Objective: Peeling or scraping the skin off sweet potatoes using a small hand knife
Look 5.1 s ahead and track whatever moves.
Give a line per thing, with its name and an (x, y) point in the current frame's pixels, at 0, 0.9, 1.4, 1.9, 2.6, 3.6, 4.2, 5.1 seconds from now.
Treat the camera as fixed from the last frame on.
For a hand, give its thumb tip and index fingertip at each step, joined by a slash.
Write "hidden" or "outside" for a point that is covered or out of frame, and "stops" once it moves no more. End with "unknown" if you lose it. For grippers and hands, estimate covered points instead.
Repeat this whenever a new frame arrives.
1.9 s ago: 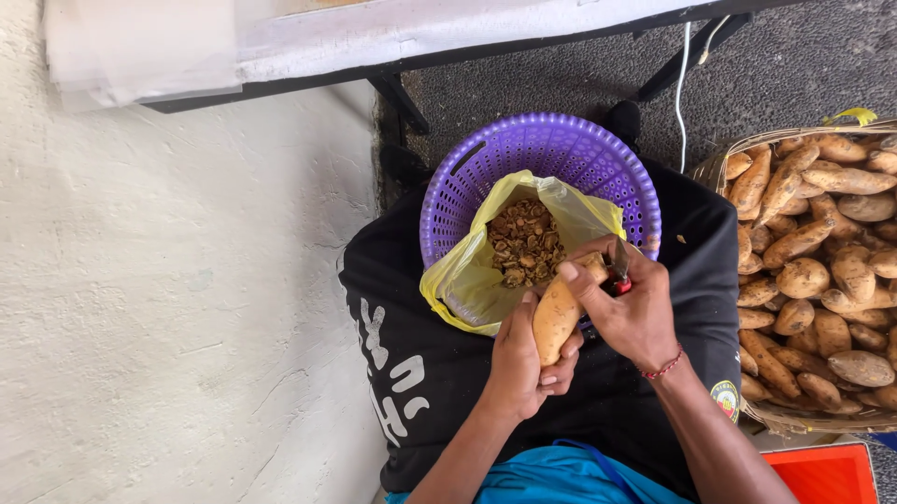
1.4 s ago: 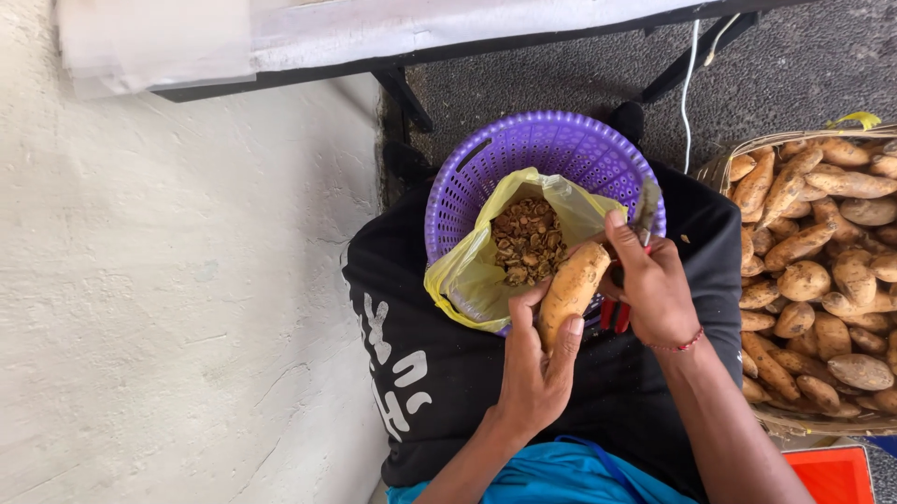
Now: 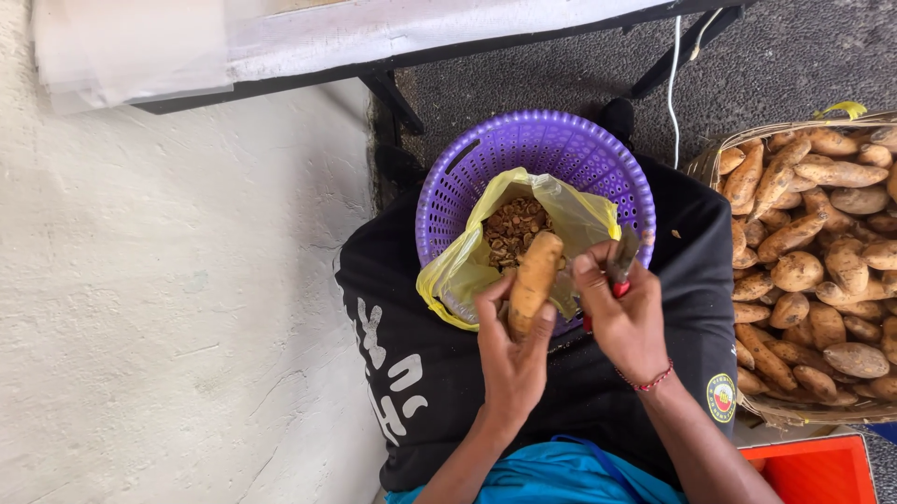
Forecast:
elongated tan sweet potato: (533, 284) (543, 304) (543, 282) (538, 276) (533, 284) (538, 293) (532, 288) (542, 299)
small knife with red handle: (619, 280) (599, 269) (595, 282) (587, 261) (562, 268) (586, 269) stops
left hand: (552, 312)/(518, 279) (516, 293)/(545, 301) (556, 312)/(530, 279) (552, 298)/(514, 264) (551, 308)/(519, 286) (499, 287)/(523, 327) (498, 288)/(536, 317) (557, 328)/(549, 290)
right hand: (579, 260)/(585, 278) (559, 252)/(560, 247) (543, 269)/(548, 233) (528, 248)/(539, 241) (517, 272)/(531, 231) (547, 251)/(544, 251) (538, 255)/(537, 253) (549, 250)/(548, 247)

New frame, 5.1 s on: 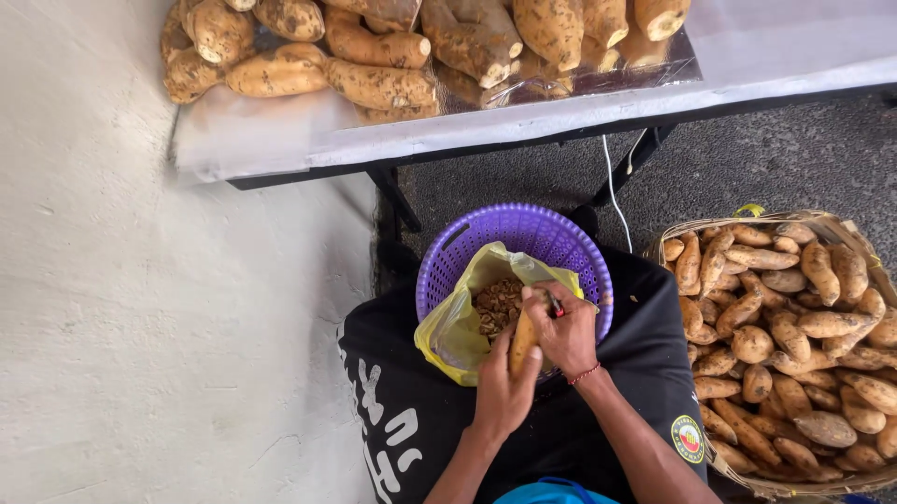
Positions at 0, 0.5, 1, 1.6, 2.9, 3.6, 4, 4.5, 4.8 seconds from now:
small knife with red handle: (556, 309) (551, 311) (564, 304) (573, 298) (563, 312) (561, 310) (551, 322) (568, 307) (573, 310)
left hand: (538, 351)/(531, 327) (489, 332)/(519, 361) (509, 331)/(531, 369) (541, 332)/(539, 323) (523, 326)/(546, 332) (541, 340)/(533, 328) (491, 320)/(530, 345) (539, 336)/(536, 328) (502, 320)/(537, 349)
right hand: (529, 293)/(528, 293) (512, 303)/(508, 303) (540, 280)/(538, 310) (550, 273)/(574, 310) (526, 299)/(534, 313) (530, 292)/(531, 301) (508, 318)/(517, 294) (537, 288)/(552, 309) (542, 291)/(541, 298)

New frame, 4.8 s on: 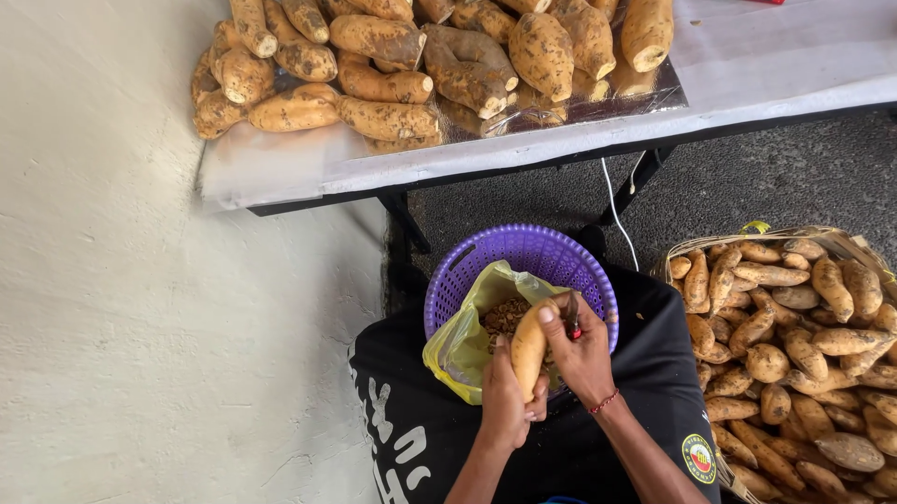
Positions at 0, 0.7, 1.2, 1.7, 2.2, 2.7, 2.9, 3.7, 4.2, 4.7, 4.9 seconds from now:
elongated tan sweet potato: (531, 346) (548, 340) (538, 368) (526, 389) (531, 393) (533, 398) (531, 400) (528, 401) (524, 403) stops
small knife with red handle: (575, 329) (591, 299) (590, 314) (591, 327) (580, 360) (578, 360) (575, 362) (610, 344) (576, 363) (582, 364) (585, 364)
left hand: (507, 339)/(542, 368) (567, 368)/(538, 327) (535, 330)/(555, 334) (556, 366)/(540, 364) (579, 383)/(555, 362) (576, 373)/(553, 378) (573, 370)/(556, 385) (577, 387)/(551, 373) (575, 388)/(557, 379) (578, 398)/(560, 382) (582, 404)/(545, 399)
right hand: (544, 310)/(544, 317) (563, 281)/(563, 302) (559, 296)/(541, 305) (564, 309)/(592, 341) (552, 344)/(562, 357) (556, 338)/(563, 353) (560, 353)/(559, 358) (592, 340)/(597, 346) (561, 352)/(574, 362) (568, 357)/(570, 358) (571, 355)/(572, 361)

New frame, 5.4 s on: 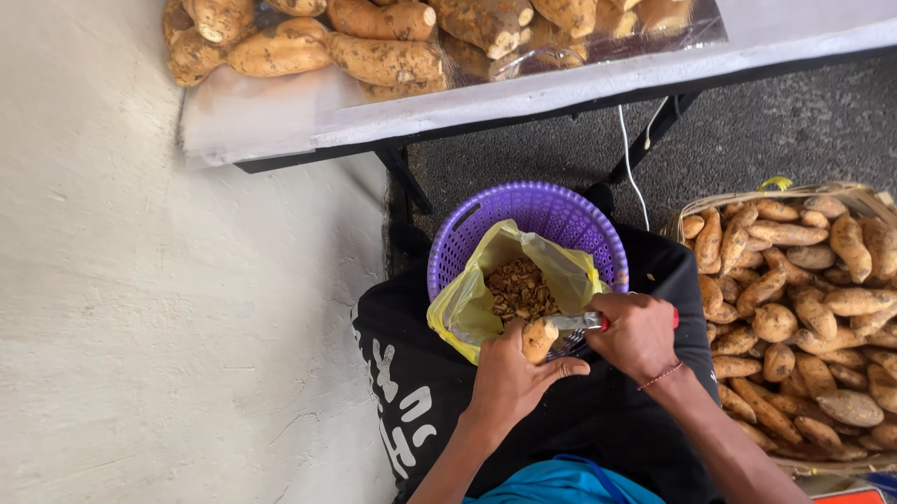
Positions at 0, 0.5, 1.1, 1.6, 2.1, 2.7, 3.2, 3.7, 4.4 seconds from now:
elongated tan sweet potato: (531, 357) (535, 345) (534, 341) (534, 351) (538, 358) (543, 355) (535, 364) (534, 371) (551, 383)
small knife with red handle: (608, 321) (588, 330) (620, 314) (591, 341) (595, 346) (597, 344) (593, 328) (587, 333) (615, 307)
left hand: (586, 368)/(536, 337) (586, 365)/(551, 325) (559, 343)/(541, 322) (555, 359)/(535, 328) (548, 357)/(532, 332) (570, 365)/(541, 333) (582, 359)/(553, 347) (581, 350)/(563, 353) (608, 399)/(564, 393)
right hand: (599, 320)/(598, 323) (574, 329)/(584, 328) (592, 307)/(611, 319) (583, 334)/(572, 339) (576, 331)/(595, 347) (580, 341)/(580, 344) (588, 327)/(581, 331) (572, 332)/(581, 336) (605, 308)/(609, 305)

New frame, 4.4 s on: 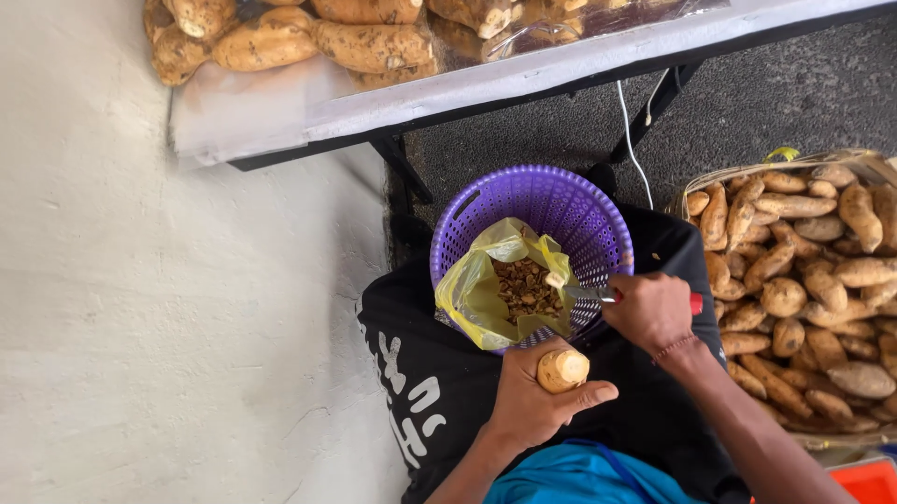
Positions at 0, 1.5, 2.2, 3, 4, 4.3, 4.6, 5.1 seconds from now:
elongated tan sweet potato: (559, 374) (551, 367) (554, 343) (554, 349) (546, 327) (550, 356) (550, 355) (554, 331)
small knife with red handle: (624, 297) (622, 305) (605, 338) (609, 346) (622, 310) (610, 325) (610, 325) (637, 304)
left hand: (618, 389)/(572, 383) (595, 363)/(564, 343) (605, 363)/(576, 345) (604, 374)/(559, 365) (568, 330)/(546, 311) (582, 338)/(562, 328) (579, 339)/(561, 329) (587, 345)/(560, 318)
right hand: (613, 297)/(617, 295) (601, 304)/(617, 312) (586, 325)/(594, 333) (592, 331)/(586, 342) (612, 314)/(618, 310) (597, 321)/(607, 323) (595, 318)/(607, 324) (617, 301)/(626, 306)

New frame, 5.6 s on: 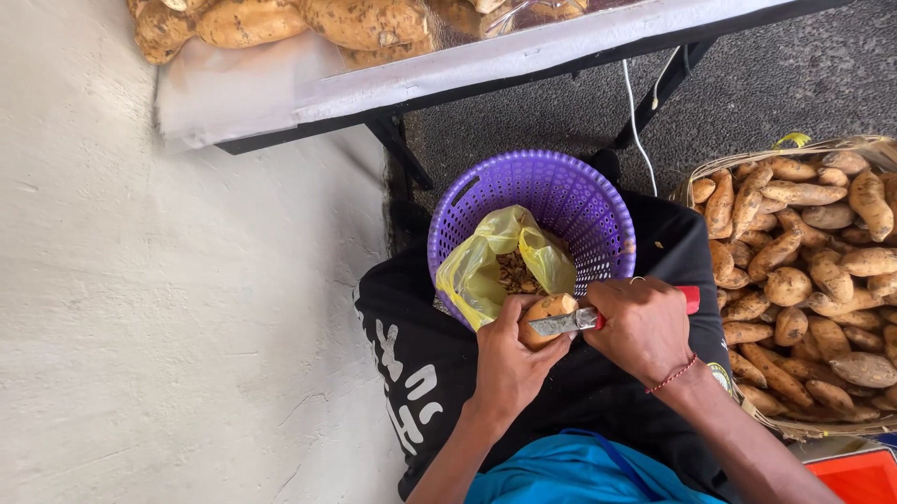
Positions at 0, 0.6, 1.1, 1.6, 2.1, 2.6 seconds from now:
elongated tan sweet potato: (545, 321) (546, 354) (532, 318) (521, 290) (512, 267) (545, 327)
small knife with red handle: (608, 315) (657, 290) (633, 286) (633, 287) (636, 286) (640, 284)
left hand: (575, 331)/(545, 310) (589, 378)/(559, 341) unknown
right hand: (598, 309)/(604, 314) (639, 287)/(652, 302) (624, 288)/(632, 288) (622, 289)/(633, 291) (620, 287)/(630, 282) (622, 282)/(630, 276)

